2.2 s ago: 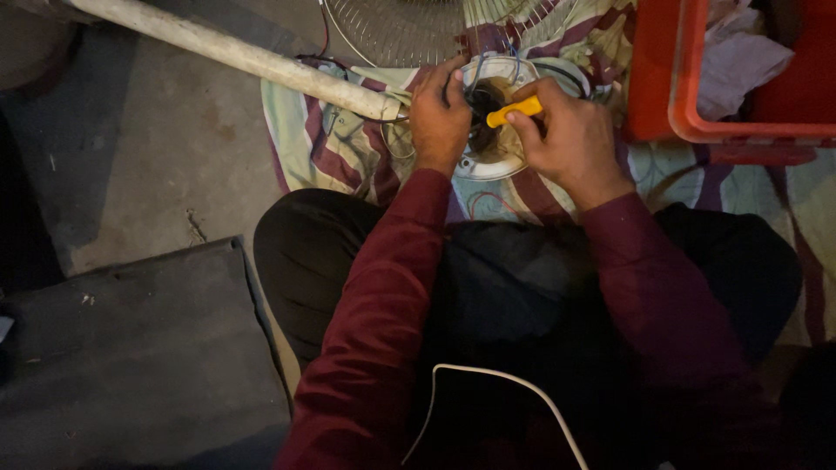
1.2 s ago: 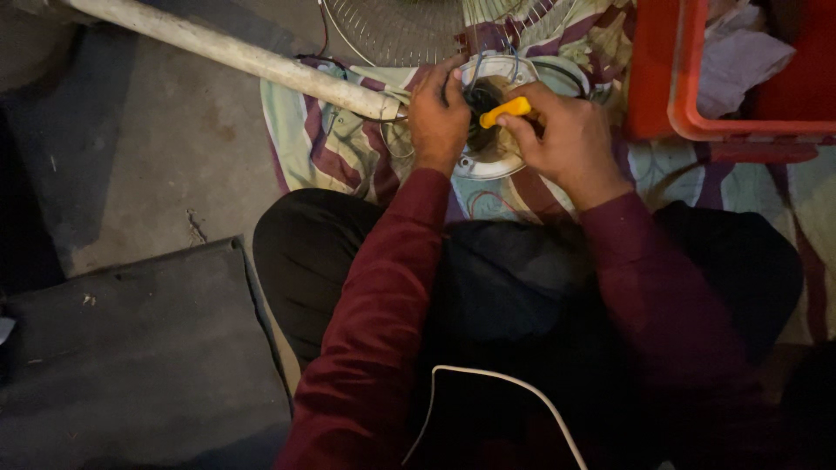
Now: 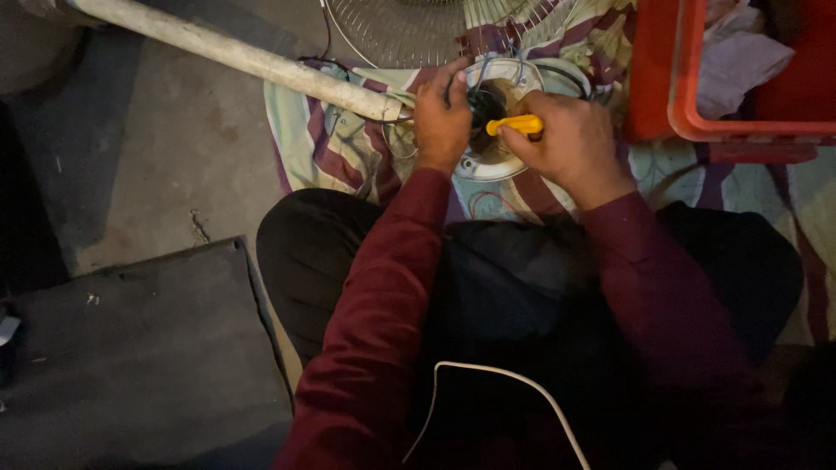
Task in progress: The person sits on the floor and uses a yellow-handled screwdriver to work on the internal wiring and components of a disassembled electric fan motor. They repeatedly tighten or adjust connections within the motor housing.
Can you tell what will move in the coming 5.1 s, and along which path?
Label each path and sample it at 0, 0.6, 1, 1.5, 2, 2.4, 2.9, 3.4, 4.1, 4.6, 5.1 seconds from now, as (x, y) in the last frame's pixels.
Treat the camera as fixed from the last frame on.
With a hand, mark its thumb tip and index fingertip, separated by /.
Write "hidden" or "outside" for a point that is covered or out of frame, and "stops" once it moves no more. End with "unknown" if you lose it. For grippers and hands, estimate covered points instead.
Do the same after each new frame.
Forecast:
yellow-handled screwdriver: (506, 125) (511, 125) (516, 110) (510, 113) (510, 113) (510, 114) (503, 123) (517, 123) (510, 127) (529, 119) (525, 126)
left hand: (462, 76)/(463, 62) (454, 74)/(456, 63) (458, 76)/(456, 63) (458, 76)/(458, 63) (456, 76)/(459, 63) (457, 77)/(460, 65) (459, 86)/(463, 74) (464, 88)/(467, 75) (465, 90)/(470, 78) (461, 87)/(464, 73) (458, 83)/(459, 71)
right hand: (501, 130)/(523, 119) (501, 119)/(536, 114) (515, 107)/(534, 98) (508, 113)/(526, 101) (507, 114)/(527, 101) (505, 115)/(527, 102) (507, 123)/(516, 107) (528, 104)/(543, 107) (506, 134)/(527, 116) (536, 105)/(559, 108) (529, 116)/(550, 118)

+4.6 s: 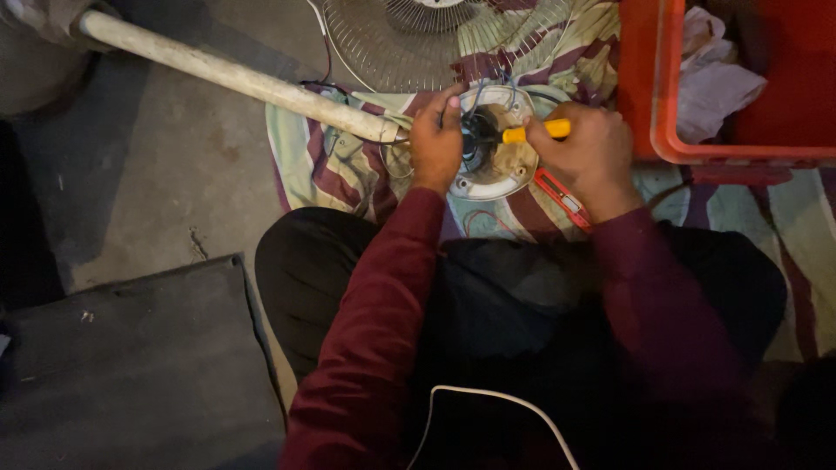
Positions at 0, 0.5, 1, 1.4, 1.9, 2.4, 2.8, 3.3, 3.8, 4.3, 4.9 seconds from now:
yellow-handled screwdriver: (521, 133) (517, 140) (514, 141) (513, 142) (519, 141) (511, 138) (509, 140) (507, 140) (533, 126) (569, 115) (561, 189)
white round fan motor housing: (486, 141) (485, 141) (482, 141) (481, 142) (482, 141) (483, 140) (482, 138) (480, 139) (480, 139) (465, 119) (472, 123)
left hand: (455, 102)/(458, 88) (453, 98)/(454, 87) (451, 100)/(452, 88) (451, 99)/(453, 88) (451, 99)/(452, 88) (451, 98)/(451, 86) (449, 97)/(449, 86) (450, 98)/(448, 86) (445, 99)/(446, 88) (408, 94)/(405, 82) (421, 96)/(420, 83)
right hand: (528, 120)/(550, 123) (521, 130)/(541, 132) (515, 131)/(535, 131) (513, 131)/(534, 133) (523, 127)/(546, 132) (510, 145)/(524, 120) (508, 151)/(522, 130) (494, 131)/(530, 135) (526, 111)/(545, 110) (559, 111)/(569, 107) (522, 180)/(533, 177)

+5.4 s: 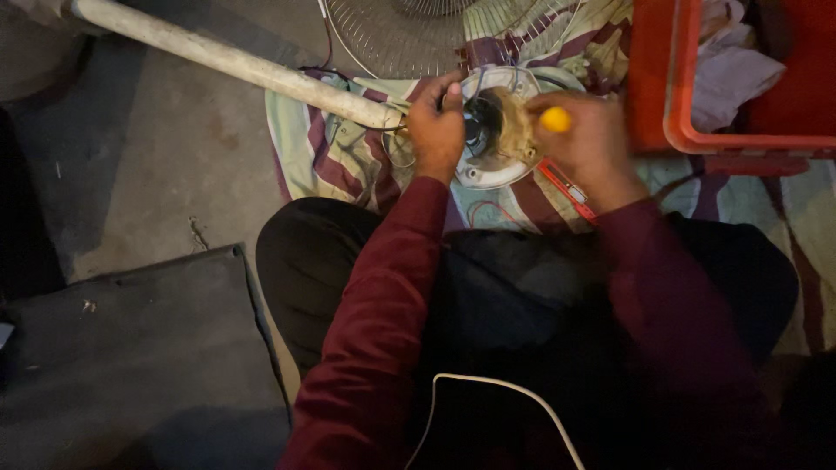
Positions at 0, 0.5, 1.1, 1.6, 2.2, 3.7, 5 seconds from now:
yellow-handled screwdriver: (555, 120) (531, 130) (534, 138) (535, 138) (534, 139) (531, 121) (523, 115)
left hand: (457, 87)/(458, 75) (469, 87)/(469, 75) (472, 84)/(474, 71) (474, 84)/(476, 71) (473, 84)/(476, 72) (456, 87)/(457, 76) (455, 84)/(456, 71)
right hand: (530, 125)/(531, 106) (488, 121)/(488, 116) (488, 127)/(492, 120) (491, 129)/(495, 119) (489, 124)/(496, 121) (528, 109)/(548, 109) (524, 105)/(538, 105)

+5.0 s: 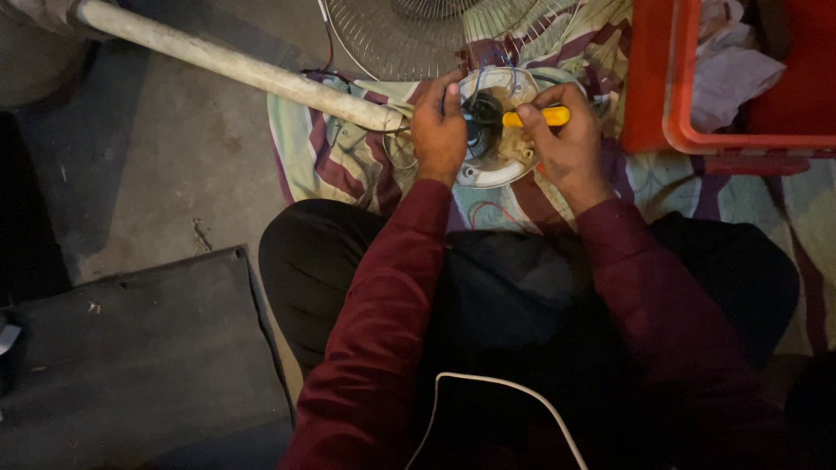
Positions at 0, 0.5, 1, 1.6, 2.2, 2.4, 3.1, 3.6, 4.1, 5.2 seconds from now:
right hand: (523, 108)/(537, 107) (531, 100)/(555, 97) (519, 111)/(532, 86) (532, 116)/(534, 94) (532, 116)/(535, 95) (533, 114)/(536, 94) (534, 115)/(537, 98) (517, 114)/(523, 86) (528, 105)/(530, 85) (555, 84)/(548, 64)

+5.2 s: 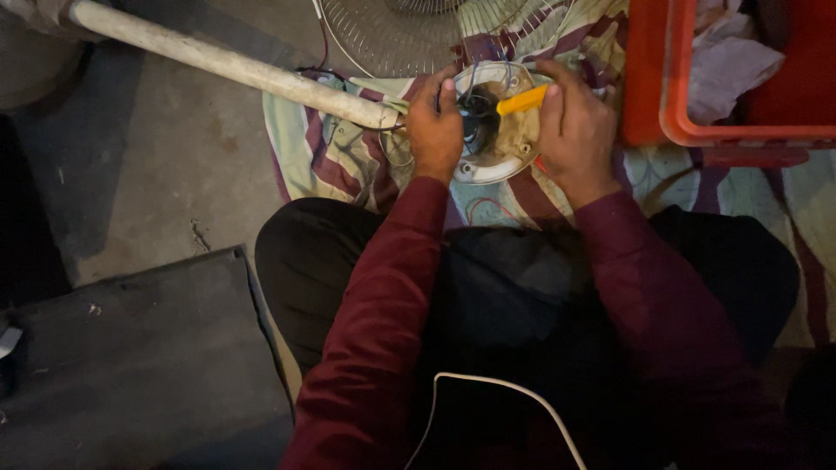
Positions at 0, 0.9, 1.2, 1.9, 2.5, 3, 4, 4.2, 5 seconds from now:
right hand: (551, 83)/(544, 63) (532, 86)/(549, 79) (527, 97)/(541, 84) (523, 103)/(535, 90) (523, 101)/(535, 88) (509, 111)/(530, 92) (534, 100)/(534, 82) (532, 98)/(534, 88) (532, 100)/(534, 89)

